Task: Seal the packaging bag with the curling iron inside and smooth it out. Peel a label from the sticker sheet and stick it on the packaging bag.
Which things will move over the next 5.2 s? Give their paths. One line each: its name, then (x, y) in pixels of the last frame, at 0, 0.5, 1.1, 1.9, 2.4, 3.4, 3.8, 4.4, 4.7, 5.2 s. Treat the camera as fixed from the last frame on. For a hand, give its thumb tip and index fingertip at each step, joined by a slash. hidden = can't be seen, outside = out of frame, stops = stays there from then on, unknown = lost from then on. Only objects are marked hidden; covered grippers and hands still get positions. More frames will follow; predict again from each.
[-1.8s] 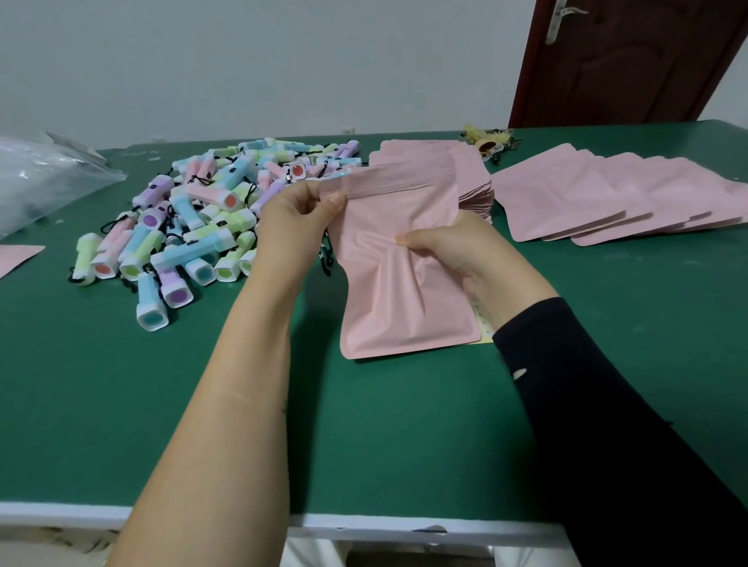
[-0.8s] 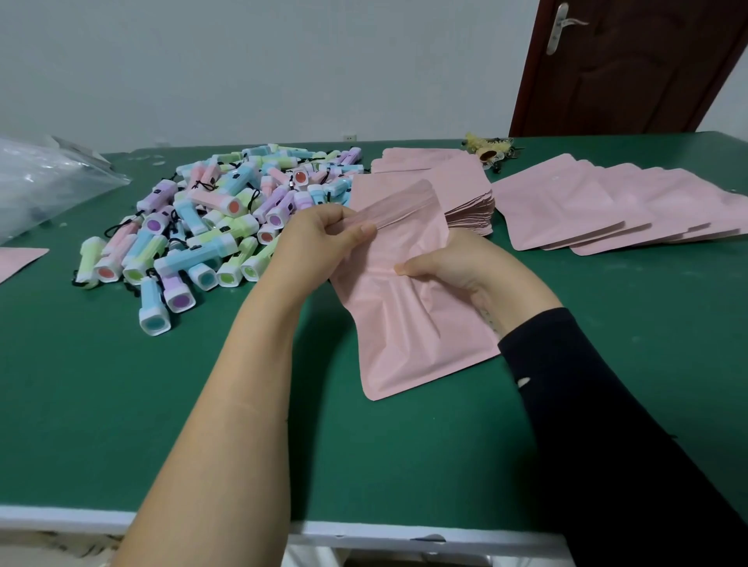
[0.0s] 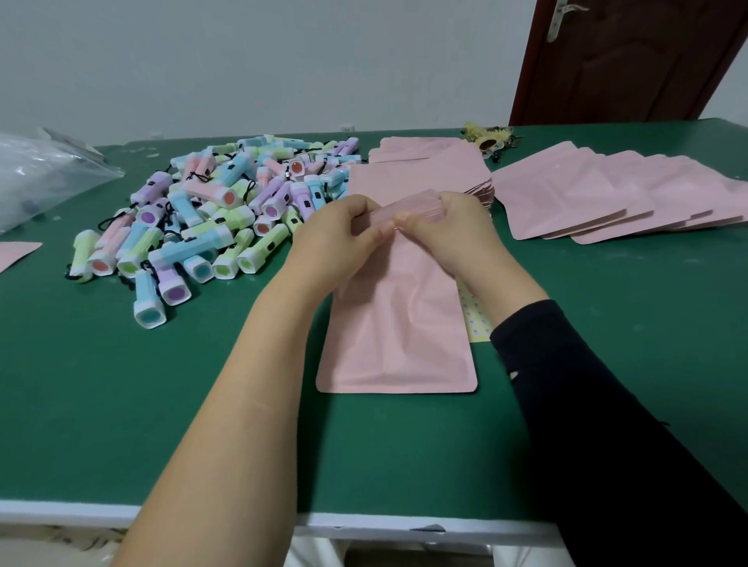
filled pink packaging bag: (397, 298) (402, 295) (393, 267) (323, 240) (310, 258) (310, 258) (310, 258) (293, 256) (284, 230) (445, 187)
small round label: hidden hidden hidden hidden hidden (467, 280) (467, 280) (470, 262) (468, 246) hidden
left hand: (388, 222)/(385, 222) (386, 222)/(364, 237) (339, 186)/(343, 209) (276, 205)/(270, 239) (373, 212)/(375, 193) (464, 287)/(448, 260) (463, 285)/(449, 262) (357, 255)/(327, 240) (321, 225)/(314, 229) (367, 198)/(371, 209)
right hand: (396, 215)/(398, 216) (417, 200)/(422, 216) (445, 173)/(449, 203) (457, 221)/(441, 216) (476, 248)/(444, 240) (467, 277)/(469, 272) (466, 275)/(469, 272) (474, 259)/(472, 261) (472, 238)/(471, 238) (469, 216)/(456, 204)

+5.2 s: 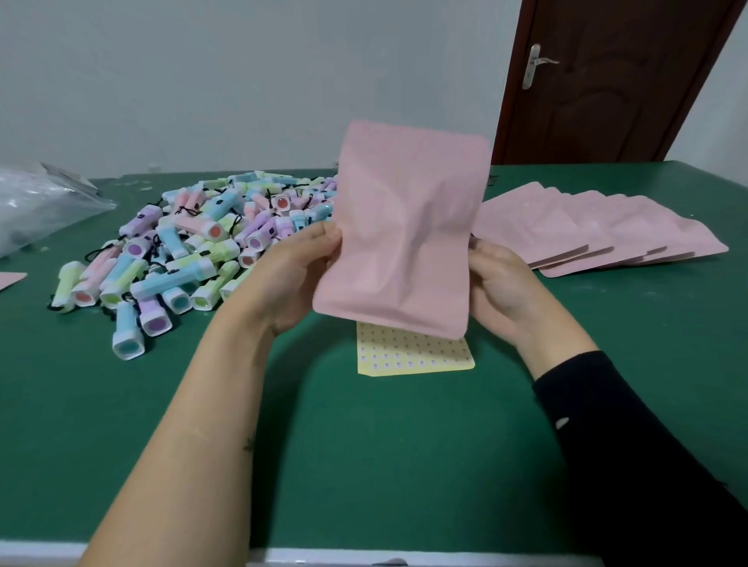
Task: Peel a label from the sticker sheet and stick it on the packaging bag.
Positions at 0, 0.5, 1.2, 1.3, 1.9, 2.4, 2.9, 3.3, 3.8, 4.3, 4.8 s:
filled pink packaging bag: (403, 230) (393, 274) (383, 294) (382, 293) (378, 294) (389, 305) (390, 304) (378, 286) (364, 253) (367, 257) (385, 253)
small round label: hidden hidden (420, 269) (419, 269) (413, 267) (417, 276) (421, 285) (400, 252) (358, 216) (362, 220) (373, 220)
left hand: (342, 236)/(344, 246) (379, 278)/(388, 277) (366, 291)/(379, 271) (363, 274)/(383, 273) (365, 262)/(387, 267) (371, 273)/(391, 275) (369, 269)/(374, 251) (342, 257)/(343, 236) (317, 253)/(328, 243) (305, 238)/(316, 240) (320, 248)/(315, 251)
right hand: (438, 252)/(425, 241) (433, 285)/(421, 273) (424, 266)/(417, 272) (422, 267)/(416, 271) (413, 265)/(427, 227) (414, 270)/(417, 252) (423, 259)/(422, 235) (412, 266)/(403, 266) (399, 263)/(393, 266) (403, 269)/(400, 268) (423, 256)/(420, 254)

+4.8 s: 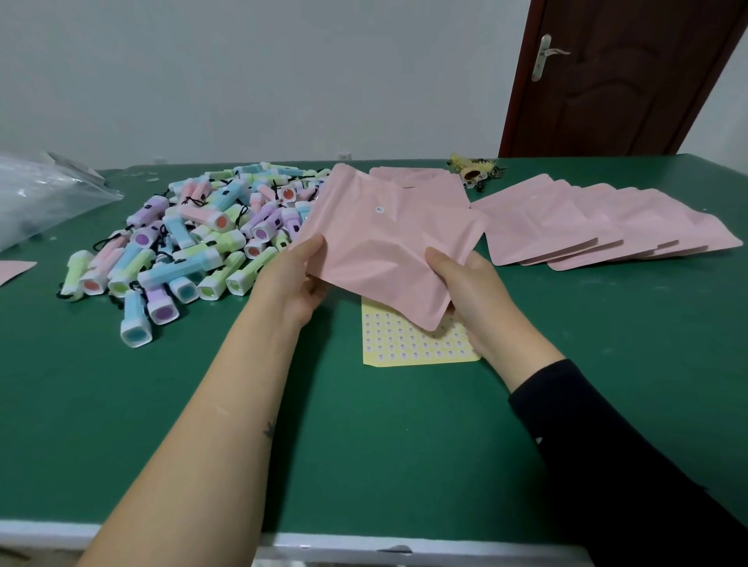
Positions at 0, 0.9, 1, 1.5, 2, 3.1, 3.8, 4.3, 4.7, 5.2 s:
filled pink packaging bag: (392, 243) (390, 251) (391, 253) (378, 261) (387, 261) (400, 230) (375, 234) stops
small round label: (380, 210) (371, 222) (371, 225) (359, 234) (370, 234) (396, 195) (370, 200) stops
left hand: (326, 239)/(321, 242) (312, 223)/(316, 250) (311, 226)/(314, 258) (306, 226)/(311, 248) (313, 222)/(321, 237) (361, 218)/(369, 223) (352, 230)/(353, 226) (356, 227)/(360, 223) (361, 236)/(364, 235) (346, 229)/(350, 232)
right hand: (430, 247)/(427, 245) (436, 236)/(429, 242) (435, 236)/(433, 243) (428, 249)/(428, 247) (445, 250)/(437, 250) (460, 242)/(456, 243) (433, 251)/(433, 262) (428, 259)/(432, 270) (418, 261)/(415, 258) (418, 264)/(418, 259)

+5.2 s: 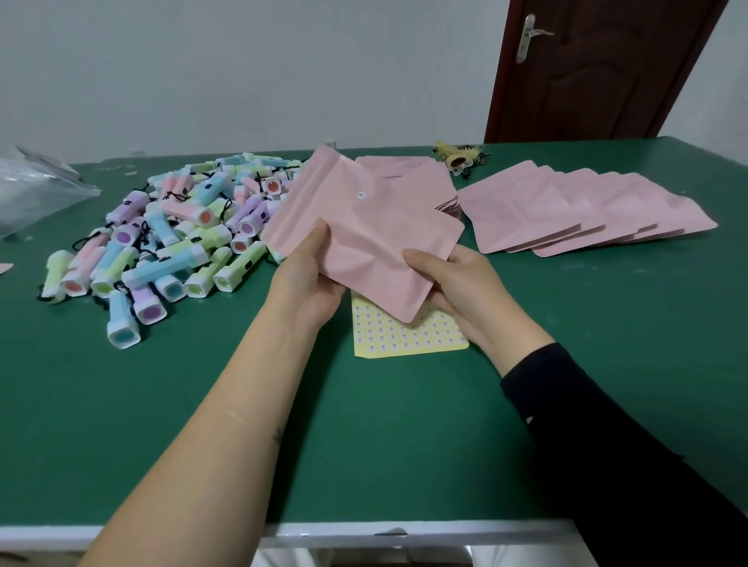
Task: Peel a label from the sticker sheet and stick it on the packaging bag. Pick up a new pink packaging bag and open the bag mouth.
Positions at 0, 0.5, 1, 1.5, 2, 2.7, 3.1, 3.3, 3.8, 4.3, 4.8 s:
filled pink packaging bag: (362, 231) (517, 158) (508, 181) (511, 196) (501, 198) stops
small round label: (361, 195) (510, 138) hidden hidden hidden hidden hidden hidden hidden hidden hidden
empty pink packaging bag: (421, 187) (421, 187) (421, 187) (421, 187) (377, 198) (351, 161) (346, 189) (332, 201) (353, 189) stops
left hand: (333, 223)/(337, 225) (302, 242)/(311, 226) (354, 240)/(366, 231) (361, 247)/(373, 239) (373, 250)/(386, 242) (368, 245)/(375, 236) (319, 222)/(326, 211) (317, 233)/(316, 215) (366, 227)/(354, 220) stops
right hand: (406, 256)/(406, 251) (539, 185)/(541, 184) (501, 209)/(519, 208) (508, 215)/(558, 211) (424, 214)/(400, 189) (414, 172)/(411, 174) (407, 194)/(406, 188) (373, 233)/(370, 228) (373, 242)/(350, 234) (382, 241)/(353, 211) (377, 244)/(350, 215)

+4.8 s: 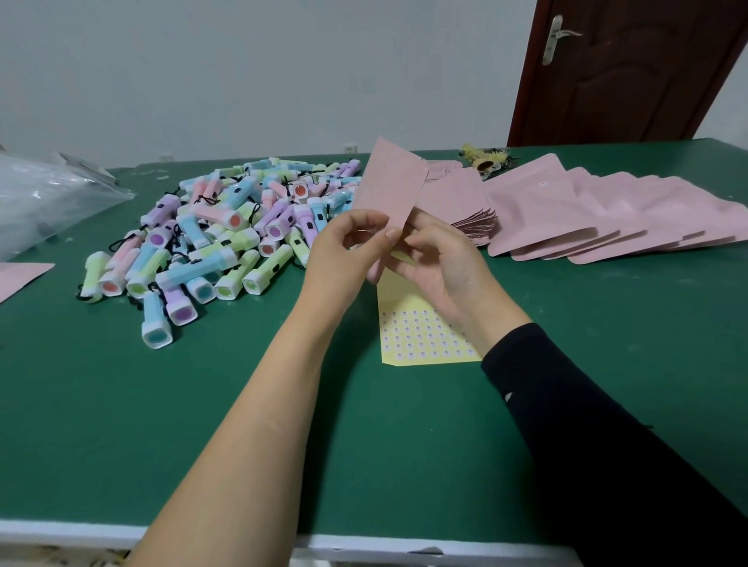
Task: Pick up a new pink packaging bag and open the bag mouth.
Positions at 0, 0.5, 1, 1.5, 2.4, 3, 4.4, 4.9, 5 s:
empty pink packaging bag: (388, 196) (389, 194) (385, 190) (379, 190) (380, 190) (364, 190) (366, 183) (381, 189) (379, 191)
left hand: (394, 229)/(385, 220) (386, 223)/(385, 218) (383, 214)/(386, 213) (389, 212)/(385, 215) (389, 213)/(385, 216) (395, 218)/(391, 215) (387, 202)/(386, 214) (385, 220)/(391, 224) (387, 224)/(393, 228)
right hand: (407, 248)/(379, 220) (394, 231)/(378, 216) (401, 209)/(380, 204) (400, 204)/(374, 211) (402, 204)/(375, 209) (396, 234)/(369, 220) (397, 209)/(387, 214) (395, 229)/(384, 206) (405, 228)/(389, 226)

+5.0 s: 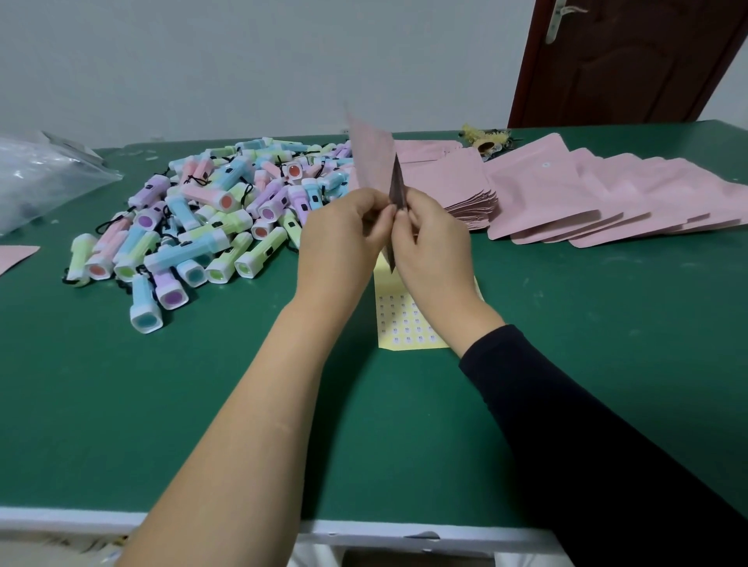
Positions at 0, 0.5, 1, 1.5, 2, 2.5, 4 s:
empty pink packaging bag: (376, 166) (359, 174) (354, 198) (361, 198) (327, 197) (390, 186) (418, 214)
left hand: (384, 204)/(391, 208) (379, 209)/(383, 220) (381, 223)/(397, 224) (379, 234)/(363, 191) (357, 236)/(334, 209) (400, 231)/(371, 182) (418, 209)/(448, 242)
right hand: (404, 208)/(386, 207) (398, 216)/(381, 203) (398, 236)/(378, 166) (411, 241)/(395, 196) (359, 215)/(358, 235) (387, 226)/(371, 196) (496, 286)/(485, 242)

